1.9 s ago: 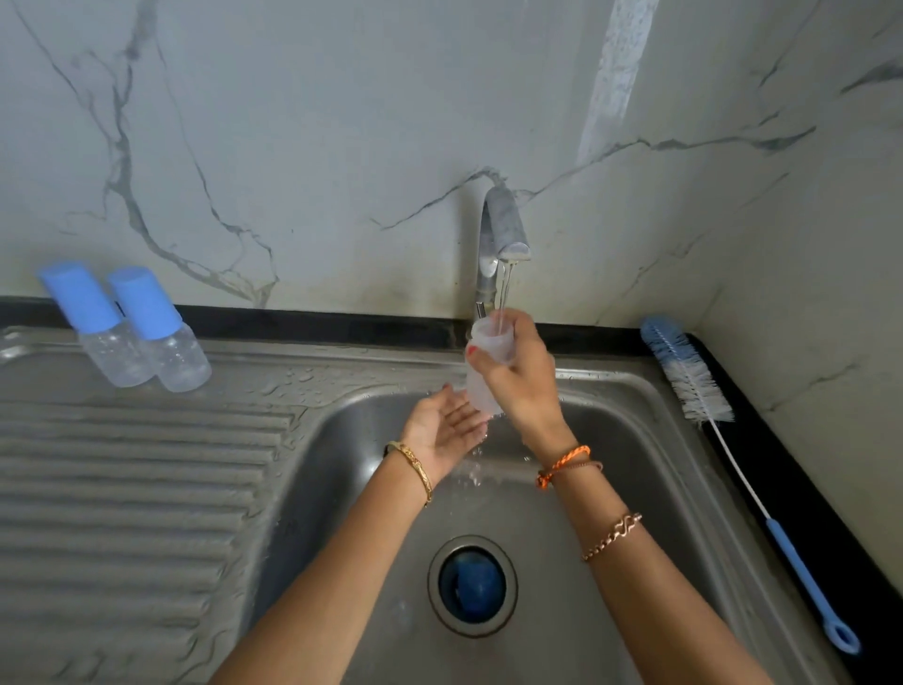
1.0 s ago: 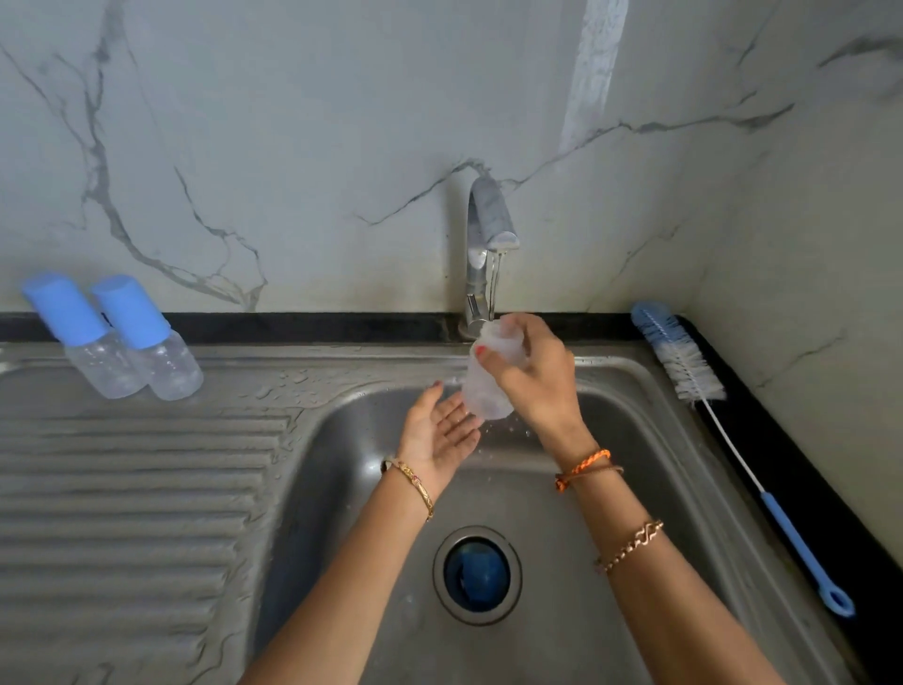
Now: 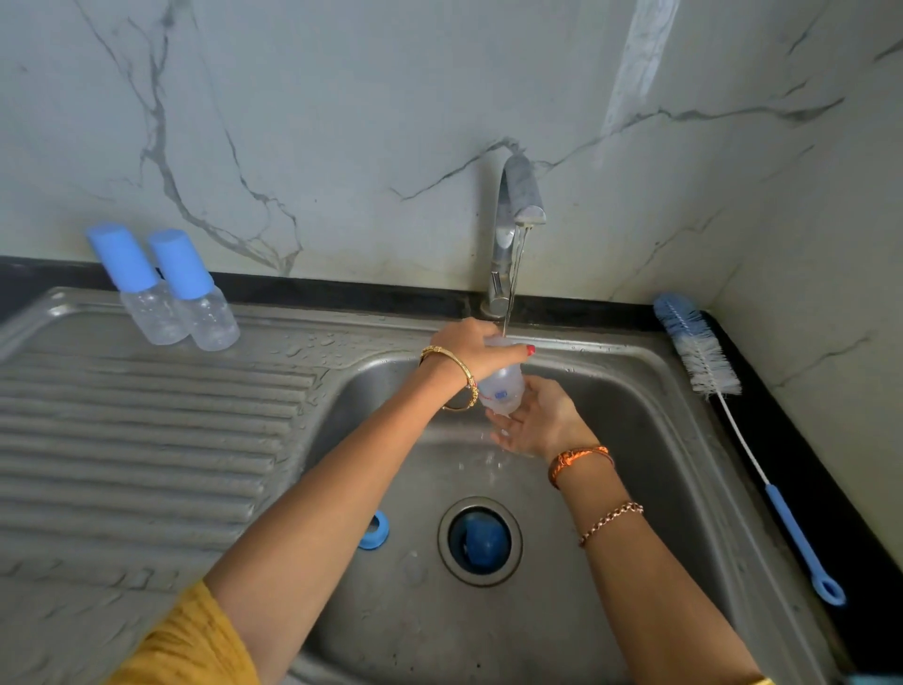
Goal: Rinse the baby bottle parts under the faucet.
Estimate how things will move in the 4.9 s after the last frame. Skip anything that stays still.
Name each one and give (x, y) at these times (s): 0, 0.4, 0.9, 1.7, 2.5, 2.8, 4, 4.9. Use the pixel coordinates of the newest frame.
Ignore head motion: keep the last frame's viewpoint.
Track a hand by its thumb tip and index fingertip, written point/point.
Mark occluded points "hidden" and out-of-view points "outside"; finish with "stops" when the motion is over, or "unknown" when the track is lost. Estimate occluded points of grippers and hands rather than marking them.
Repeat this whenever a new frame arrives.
clear baby bottle body: (502, 379) (495, 393) (504, 426) (120, 493) outside outside outside hidden
clear silicone nipple: (413, 568) hidden hidden hidden hidden hidden hidden (499, 390)
left hand: (532, 342)/(505, 336) (531, 350)/(492, 353) (438, 403)/(446, 413) (73, 564)/(75, 479) outside outside (381, 533)/(385, 507) (475, 396)/(482, 392)
right hand: (513, 381)/(490, 389) (488, 426)/(488, 376) (470, 447)/(518, 401) (65, 543)/(129, 452) outside outside (407, 573)/(408, 529) (494, 402)/(498, 389)

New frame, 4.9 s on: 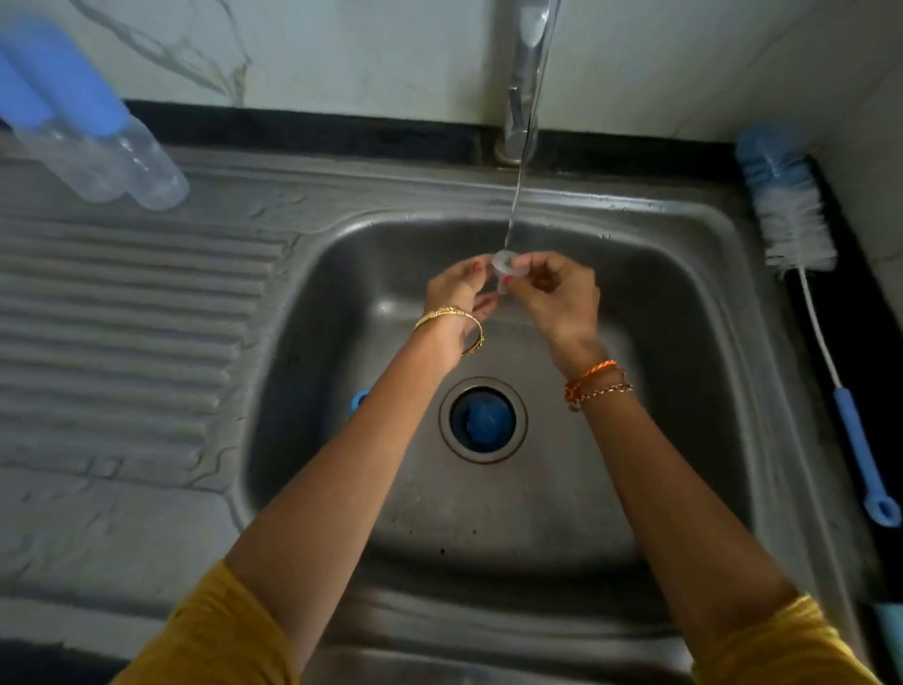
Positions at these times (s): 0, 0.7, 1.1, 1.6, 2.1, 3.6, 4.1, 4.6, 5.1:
blue screw ring: (358, 401) hidden hidden (496, 259) (505, 235) (528, 242) (508, 261) (508, 208) (505, 205)
clear silicone nipple: (505, 267) (456, 393) (433, 453) (445, 451) stops
left hand: (481, 270)/(490, 264) (399, 378)/(412, 363) (376, 404)/(377, 380) (484, 245)/(506, 261) (498, 225)/(514, 228) (541, 229)/(531, 223) (526, 276)/(506, 272) (520, 242)/(503, 187) (498, 205)/(495, 219)
right hand: (503, 278)/(509, 262) (440, 401)/(447, 403) (423, 443)/(432, 419) (481, 270)/(478, 267) (515, 231)/(505, 228) (539, 259)/(516, 242) (497, 231)/(493, 224) (504, 208)/(492, 173) (510, 174)/(492, 167)

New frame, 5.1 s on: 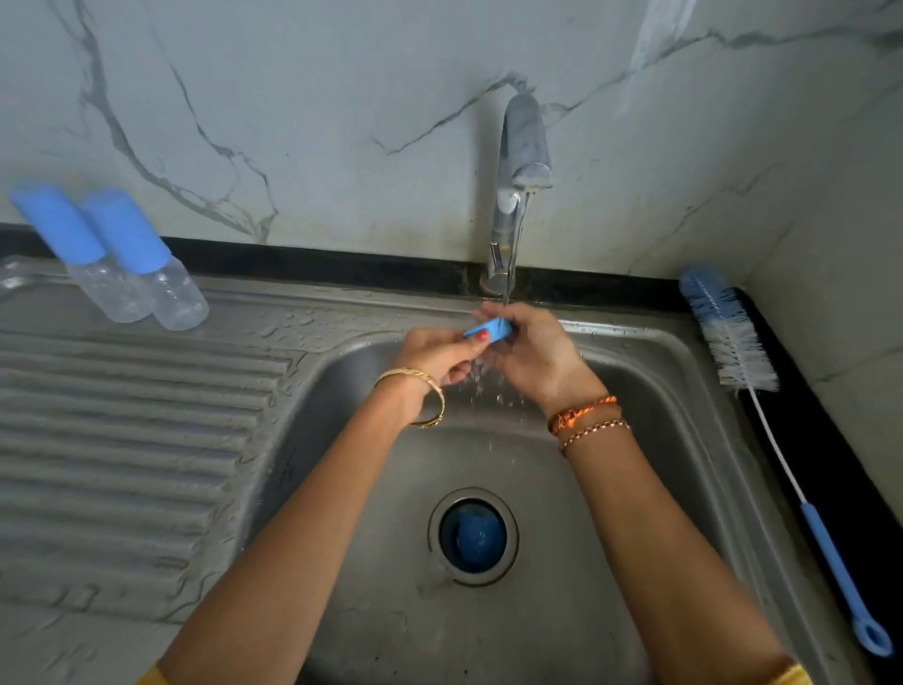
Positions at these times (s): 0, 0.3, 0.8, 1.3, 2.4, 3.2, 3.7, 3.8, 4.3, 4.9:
blue screw ring: (490, 332) (487, 326) (504, 334) (491, 327) (446, 488) (396, 460) (318, 524) (230, 515) outside outside
left hand: (484, 333)/(482, 343) (470, 324)/(501, 362) (497, 353)/(488, 331) (482, 375)/(482, 352) (433, 470)/(427, 497) (391, 455)/(383, 445) (127, 508)/(118, 476) (29, 535)/(19, 505) outside outside
right hand: (493, 309)/(479, 303) (479, 326)/(478, 307) (500, 323)/(492, 306) (482, 329)/(476, 296) (439, 483)/(441, 475) (403, 461)/(397, 455) (310, 552)/(303, 501) (212, 549)/(200, 490) outside outside

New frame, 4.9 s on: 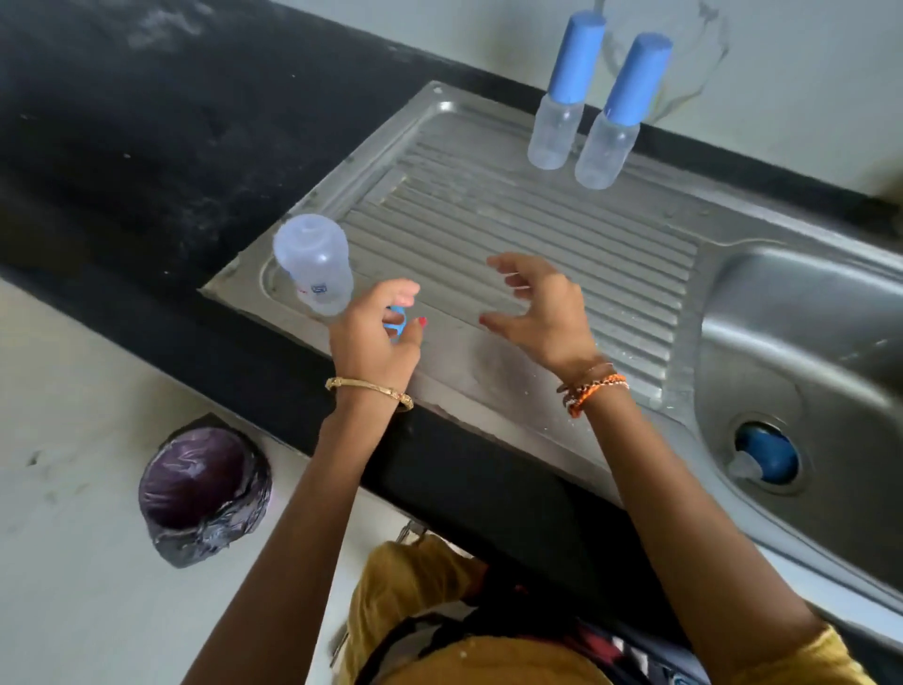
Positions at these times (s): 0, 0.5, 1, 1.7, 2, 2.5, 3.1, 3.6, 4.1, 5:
clear silicone nipple: (744, 465) (744, 465) (798, 408) (885, 318) outside outside outside outside outside outside
left hand: (412, 319)/(416, 288) (745, 376)/(742, 357) (820, 400)/(807, 384) (887, 307)/(882, 297) outside outside outside outside outside outside
right hand: (479, 315)/(487, 260) (741, 454)/(741, 440) (739, 453)/(737, 443) outside outside outside/(892, 321) outside outside outside outside

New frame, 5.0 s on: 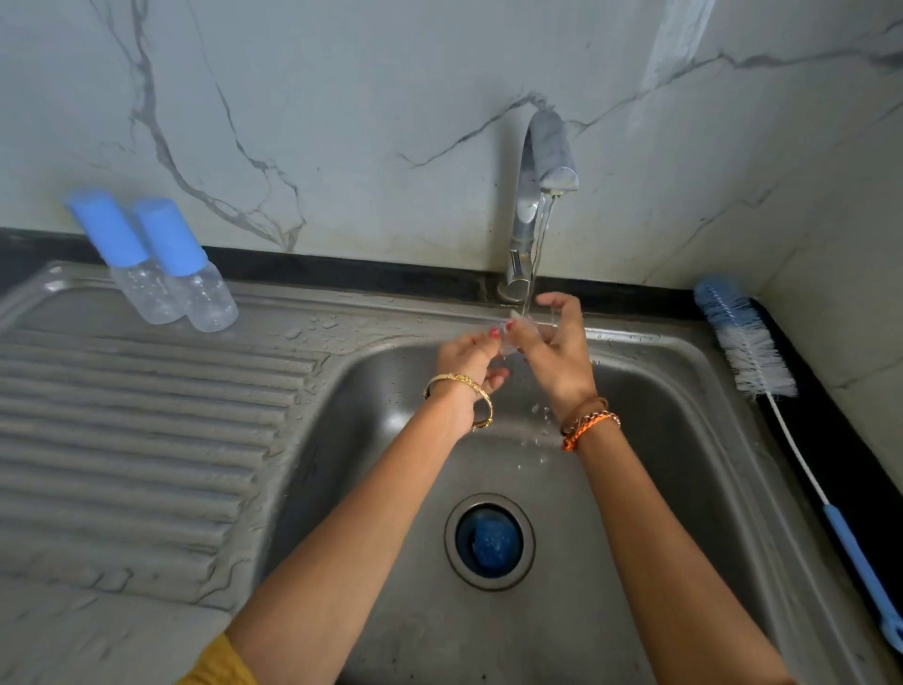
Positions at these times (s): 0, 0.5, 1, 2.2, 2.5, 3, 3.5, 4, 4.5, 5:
clear silicone nipple: (509, 335) (500, 319) (520, 311) (625, 320) (512, 530) (428, 510) outside outside outside outside
left hand: (499, 329)/(499, 338) (487, 308)/(502, 326) (519, 338)/(522, 318) (455, 373)/(473, 361) (413, 497)/(417, 485) (276, 540)/(287, 513) outside outside outside (348, 518)/(349, 487)
right hand: (512, 317)/(526, 305) (490, 290)/(510, 341) (512, 311)/(515, 292) (620, 317)/(536, 305) (486, 541)/(508, 550) (400, 525)/(432, 479) outside outside outside (470, 488)/(454, 470)

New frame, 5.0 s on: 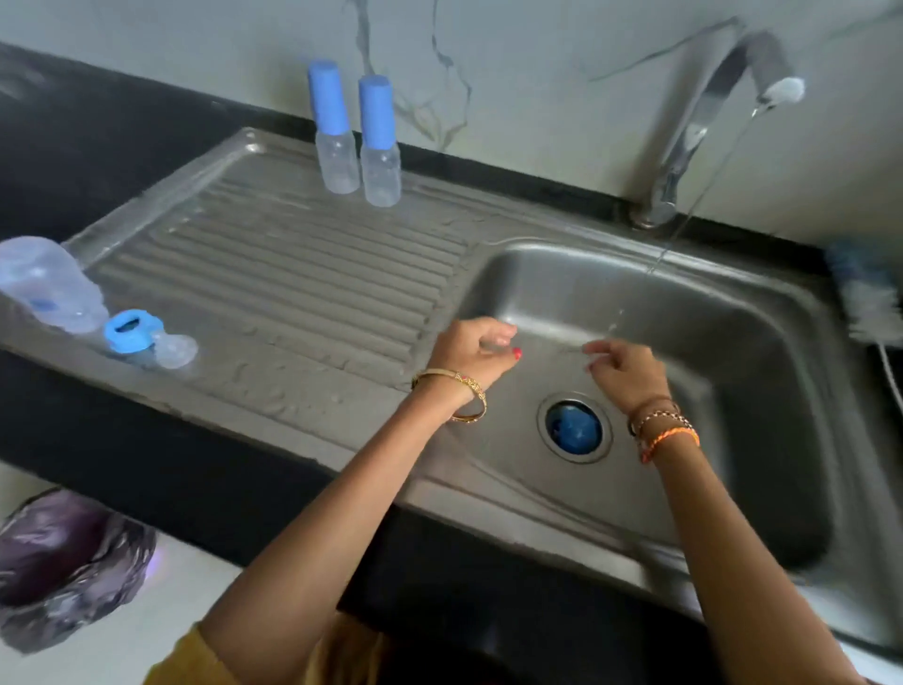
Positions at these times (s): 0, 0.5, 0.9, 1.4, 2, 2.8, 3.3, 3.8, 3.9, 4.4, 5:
blue dome bottle cap: (576, 428) (569, 427) (589, 373) (644, 252) (651, 246) (652, 244) (671, 240) (663, 273) (654, 270) (665, 243) (656, 240)
left hand: (513, 353)/(510, 335) (562, 396)/(576, 404) (561, 367)/(563, 362) (640, 234)/(656, 233) (628, 212)/(650, 241) (628, 217)/(644, 230) (643, 225)/(664, 244) (684, 234)/(641, 265) (677, 237)/(643, 251) (638, 243)/(666, 244) (622, 261)/(628, 262)
right hand: (595, 364)/(579, 350) (571, 440)/(561, 401) (603, 371)/(602, 342) (648, 244)/(646, 246) (651, 244)/(638, 268) (666, 224)/(649, 242) (675, 218)/(665, 243) (677, 283)/(672, 270) (666, 280)/(649, 266) (654, 235)/(646, 246) (669, 214)/(661, 229)

